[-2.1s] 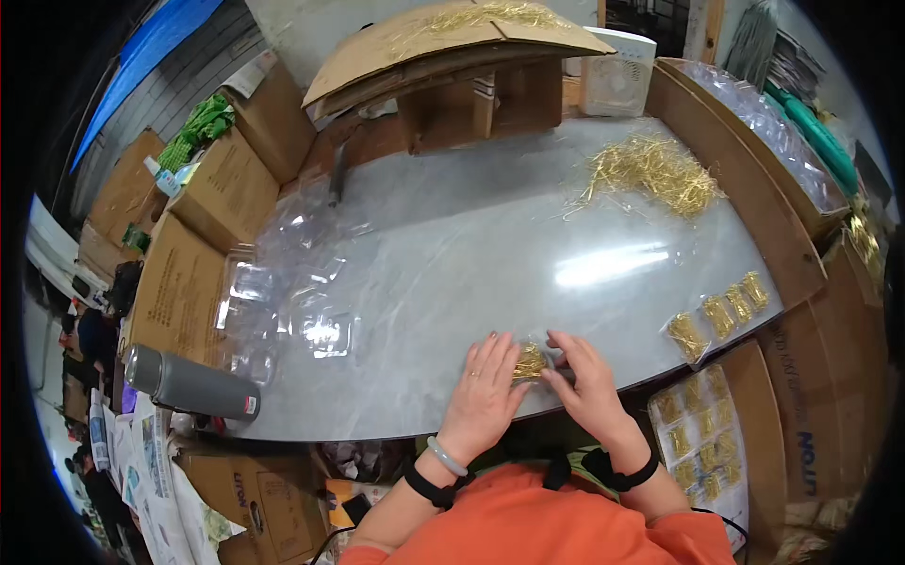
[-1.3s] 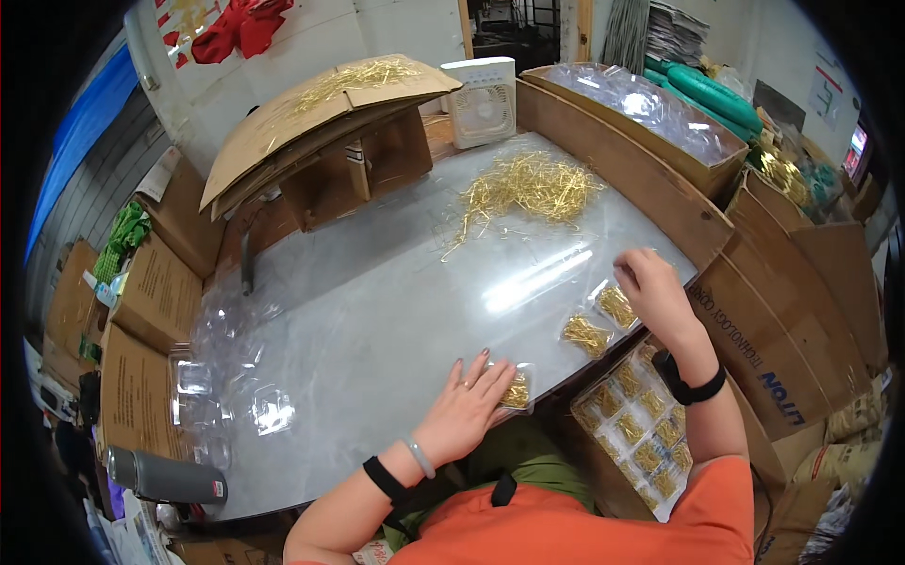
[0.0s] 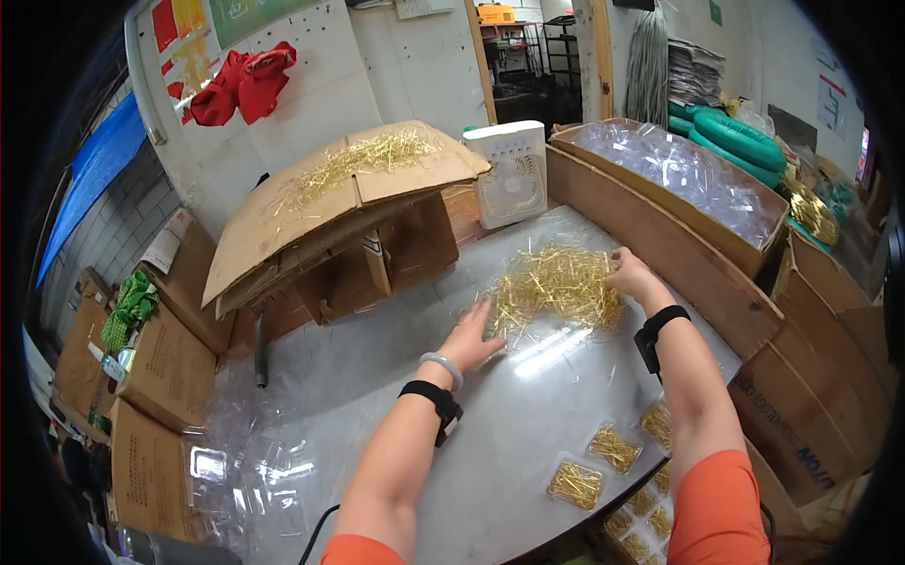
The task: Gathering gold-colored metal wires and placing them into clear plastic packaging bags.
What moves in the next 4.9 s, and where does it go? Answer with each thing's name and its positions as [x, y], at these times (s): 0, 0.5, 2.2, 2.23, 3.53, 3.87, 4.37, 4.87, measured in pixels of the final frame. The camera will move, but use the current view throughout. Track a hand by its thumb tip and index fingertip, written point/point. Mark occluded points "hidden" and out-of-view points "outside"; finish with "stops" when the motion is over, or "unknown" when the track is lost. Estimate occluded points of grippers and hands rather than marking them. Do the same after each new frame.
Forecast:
large tangle of gold wires: [559, 285] [423, 378] [376, 375] [376, 365] [370, 322] [360, 294] [344, 307] [375, 313]
left hand: [505, 344]/[485, 298] [390, 421]/[357, 371] [315, 398]/[315, 384] [315, 398]/[316, 383] [290, 327]/[290, 314] [291, 242]/[291, 224] [240, 305]/[244, 286] [279, 342]/[279, 321]
right hand: [608, 287]/[617, 256] [471, 328]/[465, 312] [444, 321]/[432, 319] [445, 322]/[434, 321] [467, 288]/[456, 280] [452, 315]/[445, 293] [449, 267]/[439, 241] [451, 246]/[444, 231]

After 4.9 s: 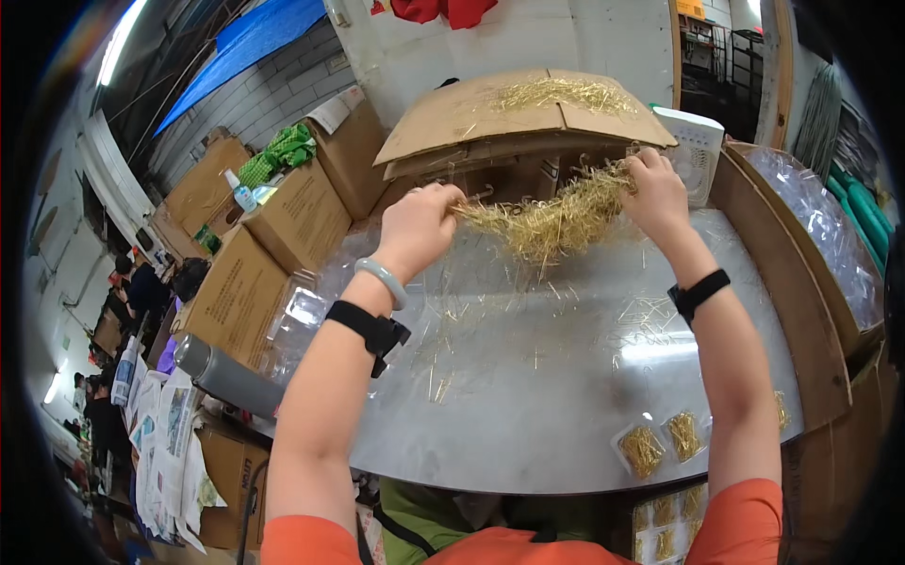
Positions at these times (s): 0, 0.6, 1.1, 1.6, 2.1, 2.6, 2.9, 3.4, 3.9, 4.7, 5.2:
large tangle of gold wires: [549, 222] [564, 226] [592, 212] [571, 200] [564, 202] [564, 213] [571, 204] [562, 209] [544, 217] [684, 224] [731, 212]
left hand: [451, 214]/[458, 196] [466, 212]/[473, 201] [559, 272]/[563, 244] [539, 185]/[525, 160] [490, 197]/[485, 180] [483, 201]/[488, 186] [488, 203]/[497, 190] [481, 199]/[488, 190] [453, 201]/[455, 187] [651, 170]/[643, 160] [721, 154]/[717, 144]
right hand: [627, 195]/[625, 180] [646, 206]/[637, 200] [626, 139]/[622, 130] [656, 234]/[659, 208] [649, 208]/[640, 192] [654, 201]/[649, 191] [658, 198]/[648, 187] [646, 208]/[636, 195] [630, 196]/[626, 187] [773, 270]/[766, 255] [754, 276]/[764, 267]

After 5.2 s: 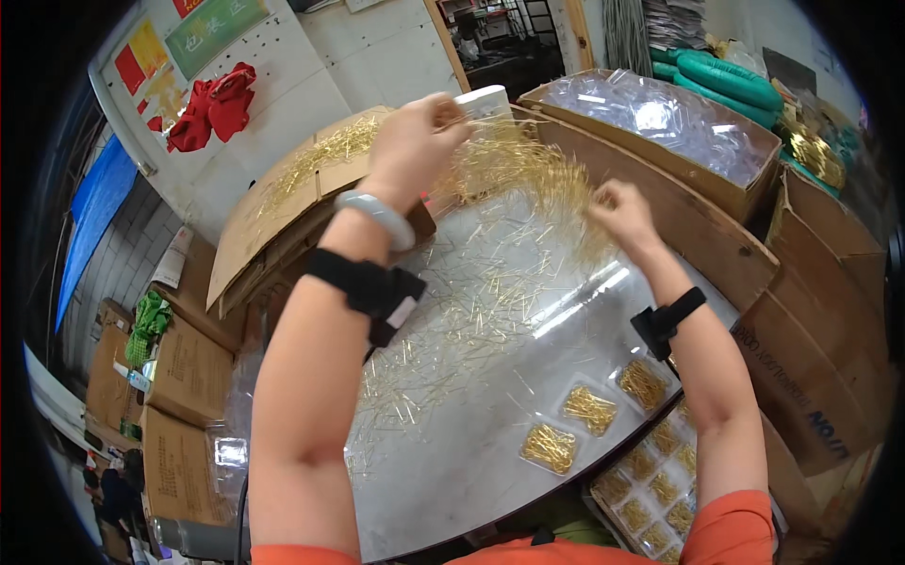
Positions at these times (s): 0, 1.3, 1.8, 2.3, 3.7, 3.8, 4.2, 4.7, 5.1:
large tangle of gold wires: [520, 172] [516, 228] [498, 194] [467, 195] [421, 190] [416, 201] [425, 222] [410, 209] [409, 217]
small clump of gold wires: hidden hidden hidden hidden [585, 173] [585, 163] [572, 188] [579, 186] [599, 205]
left hand: [465, 129]/[459, 121] [453, 222]/[452, 218] [438, 207]/[434, 209] [407, 182]/[409, 184] [374, 152]/[376, 149] [372, 164]/[375, 162] [384, 187]/[386, 186] [355, 176]/[360, 174] [354, 184]/[359, 181]
right hand: [588, 214]/[598, 197] [589, 173]/[584, 164] [577, 174]/[575, 167] [569, 173]/[560, 157] [583, 183]/[584, 179] [581, 177]/[581, 175] [564, 195]/[572, 191] [579, 183]/[586, 186] [627, 176]/[625, 193]

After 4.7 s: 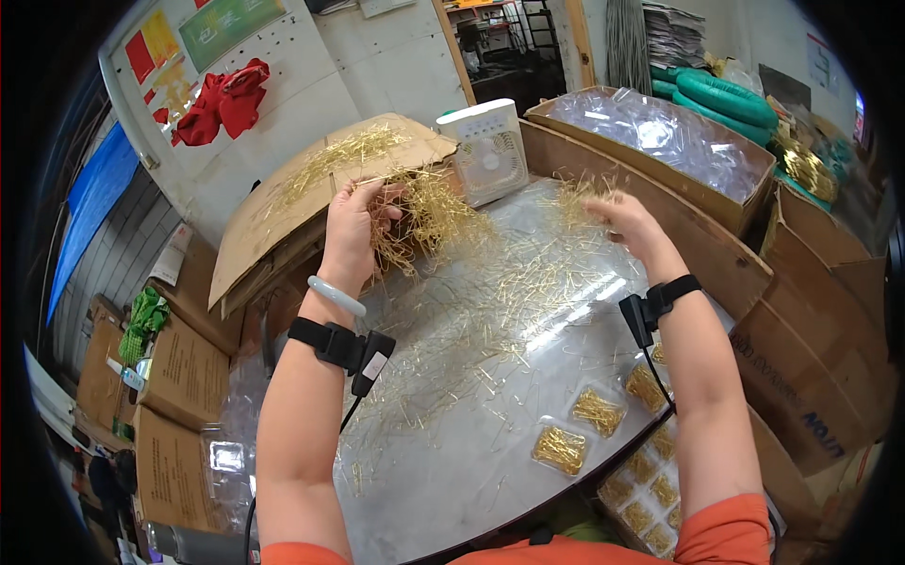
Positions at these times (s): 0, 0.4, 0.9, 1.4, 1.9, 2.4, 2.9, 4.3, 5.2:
large tangle of gold wires: [424, 215] [424, 223] [413, 239] [390, 259] [370, 271] [360, 279] [247, 319] [278, 304] [270, 347]
small clump of gold wires: [584, 198] [602, 217] [595, 225] [606, 211] [600, 196] [623, 215] [403, 248] hidden hidden
left hand: [371, 180]/[375, 178] [370, 187]/[374, 185] [362, 206]/[365, 202] [334, 226]/[336, 221] [310, 235]/[313, 230] [299, 242]/[302, 238] [177, 302]/[179, 294] [189, 295]/[192, 288] [209, 318]/[214, 312]
right hand: [585, 195]/[591, 198] [630, 189]/[627, 205] [624, 199]/[602, 206] [598, 212]/[602, 211] [636, 171]/[617, 173] [614, 215]/[617, 220] [407, 246]/[403, 245] [404, 308]/[403, 304] [365, 333]/[361, 282]

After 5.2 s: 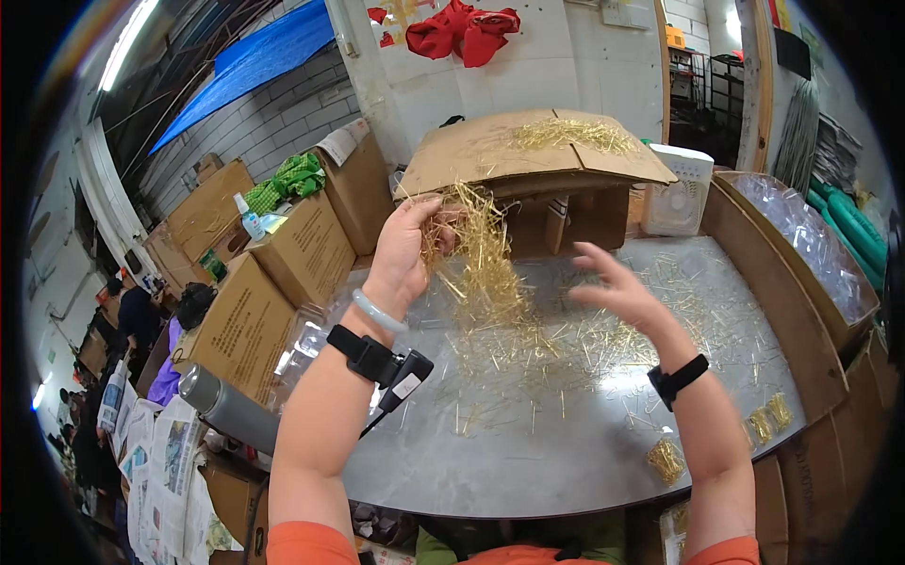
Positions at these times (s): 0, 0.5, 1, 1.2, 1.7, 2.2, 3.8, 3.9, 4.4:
large tangle of gold wires: [481, 257] [511, 252] [498, 145] [490, 169] [487, 182] [493, 191] stops
left hand: [433, 200]/[439, 197] [451, 261]/[452, 246] [417, 141]/[393, 135] [447, 180]/[431, 160] [444, 200]/[409, 189] [478, 218]/[479, 222] [467, 229]/[463, 213] [479, 307]/[478, 285] [590, 540]/[614, 504]
right hand: [574, 289]/[578, 246] [567, 238]/[561, 233] [549, 142]/[540, 138] [531, 177]/[539, 161] [556, 210]/[568, 192] [507, 261]/[507, 259] [537, 377]/[523, 368] [576, 338]/[565, 324] [715, 473]/[711, 475]

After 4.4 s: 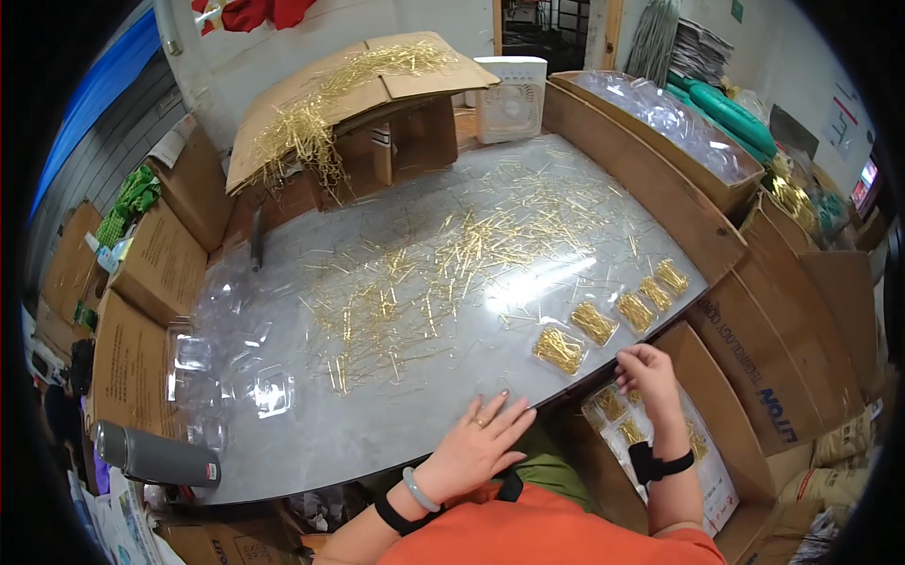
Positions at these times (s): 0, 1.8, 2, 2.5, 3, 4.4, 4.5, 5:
clear plastic pack of gold wires: [560, 349] [481, 416] [447, 420] [414, 415] [406, 395] stops
left hand: [518, 453]/[524, 410] [472, 449]/[481, 412] [446, 453]/[449, 417] [422, 445]/[408, 407] [465, 462]/[465, 444] [497, 413]/[500, 388] [494, 414]/[496, 389] [487, 419]/[497, 391]
right hand: [623, 351]/[619, 354] [517, 352]/[505, 329] [512, 365]/[503, 345] [506, 375]/[513, 333] [489, 404]/[480, 364] [527, 394]/[516, 382] [522, 393]/[512, 374] [531, 390]/[522, 365]

